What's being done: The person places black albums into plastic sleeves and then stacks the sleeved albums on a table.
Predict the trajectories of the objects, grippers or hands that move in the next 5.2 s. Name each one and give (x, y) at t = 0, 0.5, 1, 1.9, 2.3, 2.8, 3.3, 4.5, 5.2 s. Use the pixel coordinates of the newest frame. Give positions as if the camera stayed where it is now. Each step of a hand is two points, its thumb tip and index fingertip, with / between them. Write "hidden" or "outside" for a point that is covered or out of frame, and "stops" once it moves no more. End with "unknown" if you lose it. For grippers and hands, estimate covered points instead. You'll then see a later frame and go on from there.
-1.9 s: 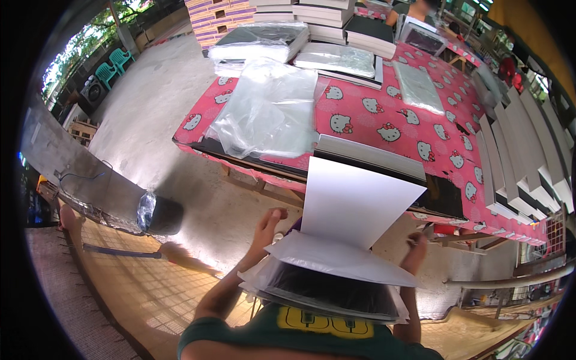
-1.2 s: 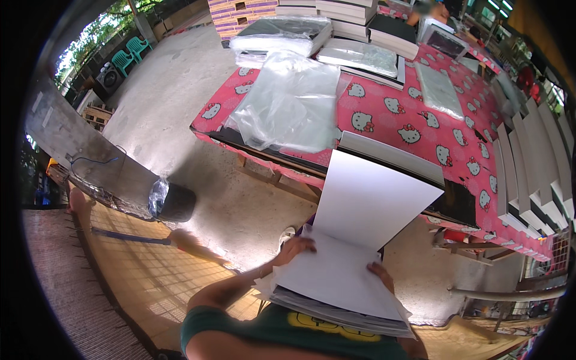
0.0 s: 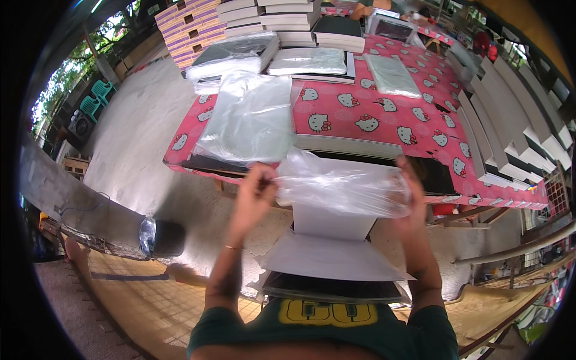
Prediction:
stack of sleeved album sheets: (333, 270) (333, 270) (333, 270) (333, 270) (328, 287) (330, 273) stops
clear plastic sleeve: (340, 186) (337, 195) (380, 195) (336, 215) (328, 270) hidden hidden hidden hidden
clear plastic sleeve: (250, 117) (250, 117) (250, 117) (250, 117) (250, 117) (243, 125) (266, 179) (349, 191) (343, 178)
black-and-white album sheet: (337, 202) (337, 202) (337, 202) (338, 226) (327, 267) stops
left hand: (285, 189)/(281, 183) (265, 201)/(276, 186) (308, 199)/(314, 202) (270, 204)/(279, 196) (288, 233)/(289, 232) (252, 137)/(252, 135) (306, 171)/(304, 167) (234, 149)/(234, 139) (340, 175)/(318, 142)
right hand: (396, 179)/(386, 173) (414, 202)/(415, 190) (433, 181)/(426, 187) (399, 220)/(391, 213) (367, 236)/(370, 233) (438, 180)/(437, 177) (325, 173)/(315, 167) (412, 172)/(407, 182) (370, 183)/(366, 177)

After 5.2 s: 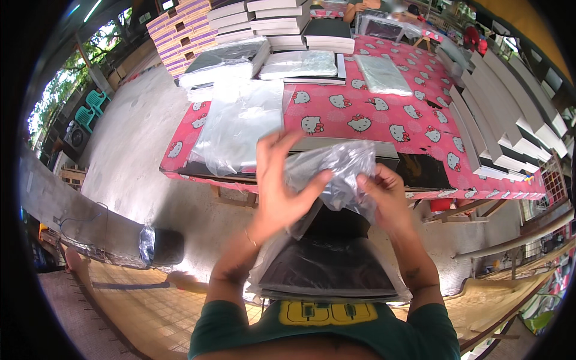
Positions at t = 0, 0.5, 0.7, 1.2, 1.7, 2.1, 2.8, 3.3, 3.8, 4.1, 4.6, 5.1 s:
clear plastic sleeve: (331, 175) (323, 179) (326, 185) (332, 192) (364, 175) (382, 225) (327, 218) (338, 187) (337, 221) (329, 259) (329, 246) (330, 269)
black-and-white album sheet: (340, 202) (340, 202) (340, 202) (340, 202) (340, 202) (340, 202) (340, 202) (338, 199) (335, 224) (328, 260) (328, 247) (329, 270)
left hand: (332, 174)/(308, 143) (337, 195)/(336, 187) (339, 192)/(334, 186) (298, 205)/(303, 202) (301, 195)/(294, 182) (315, 239)/(321, 220) (270, 203)/(288, 179) (278, 178)/(279, 162) (268, 203)/(276, 195) (280, 237)/(282, 235) (283, 236)/(284, 235) (285, 240)/(288, 238)
right hand: (362, 180)/(358, 175) (355, 194)/(346, 189) (349, 189)/(341, 184) (364, 185)/(357, 165) (404, 191)/(411, 180) (415, 213)/(401, 211) (394, 258)/(380, 252) (398, 195)/(388, 177) (401, 221)/(393, 205) (368, 243)/(367, 239) (371, 242)/(370, 243) (365, 237)/(363, 237)

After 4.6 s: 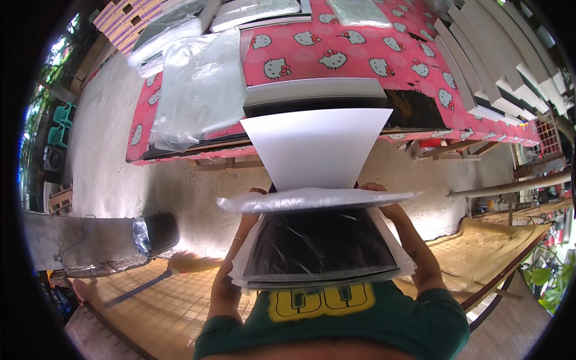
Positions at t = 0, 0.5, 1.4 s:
clear plastic sleeve: (317, 200) (322, 224) (322, 249)
black-and-white album sheet: (317, 200) (322, 224) (322, 249)
left hand: (267, 196)/(267, 194) (269, 200)/(272, 196) (268, 266)/(270, 255)
right hand: (362, 190)/(361, 192) (355, 185)/(353, 184) (392, 245)/(358, 247)

